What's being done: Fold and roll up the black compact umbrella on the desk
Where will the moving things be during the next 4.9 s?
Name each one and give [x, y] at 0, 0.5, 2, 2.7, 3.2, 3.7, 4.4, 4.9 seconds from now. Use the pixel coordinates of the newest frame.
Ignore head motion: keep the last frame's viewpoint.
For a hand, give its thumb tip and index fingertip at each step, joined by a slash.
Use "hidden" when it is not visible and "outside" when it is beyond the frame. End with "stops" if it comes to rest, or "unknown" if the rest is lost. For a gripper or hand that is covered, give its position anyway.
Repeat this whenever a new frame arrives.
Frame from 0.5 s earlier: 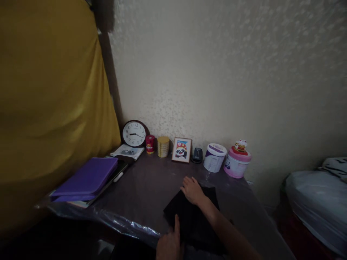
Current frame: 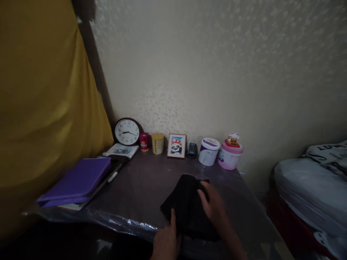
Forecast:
left hand: [175, 235]/[172, 210] [175, 236]/[172, 210] [176, 239]/[174, 211] [176, 238]/[173, 208] [178, 237]/[173, 209] [181, 237]/[174, 210] stops
right hand: [199, 194]/[197, 186] [202, 214]/[206, 204] [168, 203]/[166, 201] [179, 193]/[176, 189] [180, 180]/[178, 178] [201, 199]/[199, 191] [208, 215]/[209, 205] [185, 200]/[186, 190]

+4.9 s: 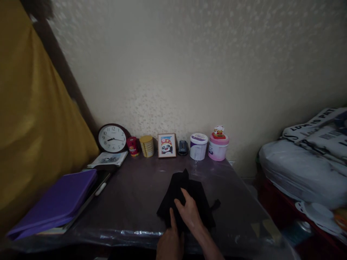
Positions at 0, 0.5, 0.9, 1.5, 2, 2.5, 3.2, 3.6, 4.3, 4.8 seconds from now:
left hand: [178, 233]/[170, 210] [178, 233]/[175, 221] [178, 236]/[174, 218] [179, 200]/[183, 197] [180, 186]/[181, 179] [177, 195]/[179, 189] [182, 226]/[173, 206] [179, 233]/[170, 209] stops
right hand: [178, 199]/[178, 187] [169, 204]/[169, 193] [167, 208]/[166, 197] [163, 217]/[160, 205] [167, 218]/[164, 222] [166, 220]/[160, 215] [211, 207]/[210, 202] [209, 205]/[207, 202] [201, 188]/[199, 185] [200, 190]/[197, 189]

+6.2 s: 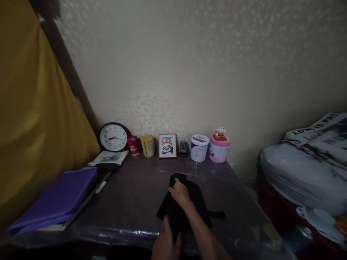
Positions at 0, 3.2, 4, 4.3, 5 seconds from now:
left hand: [175, 233]/[168, 215] [175, 223]/[174, 221] [180, 223]/[173, 218] [179, 221]/[168, 212] [183, 226]/[174, 213]

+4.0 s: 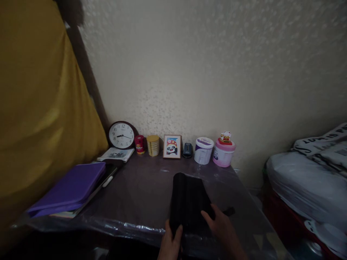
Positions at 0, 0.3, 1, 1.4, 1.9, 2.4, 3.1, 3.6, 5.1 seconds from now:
left hand: [182, 222]/[175, 218] [181, 220]/[170, 211] [184, 226]/[176, 212] [181, 235]/[168, 220] [186, 231]/[173, 211] [183, 231]/[172, 213] stops
right hand: [204, 211]/[207, 206] [201, 201]/[199, 197] [170, 206]/[167, 198] [168, 212]/[166, 216] [172, 210]/[167, 201] [176, 203]/[171, 205] [196, 178]/[196, 174] [210, 202]/[209, 201] [174, 210]/[170, 205]

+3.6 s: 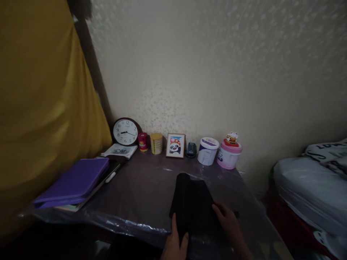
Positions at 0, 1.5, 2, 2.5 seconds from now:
right hand: [214, 205]/[212, 204] [177, 211]/[172, 206] [175, 220]/[169, 212] [176, 217]/[172, 220]

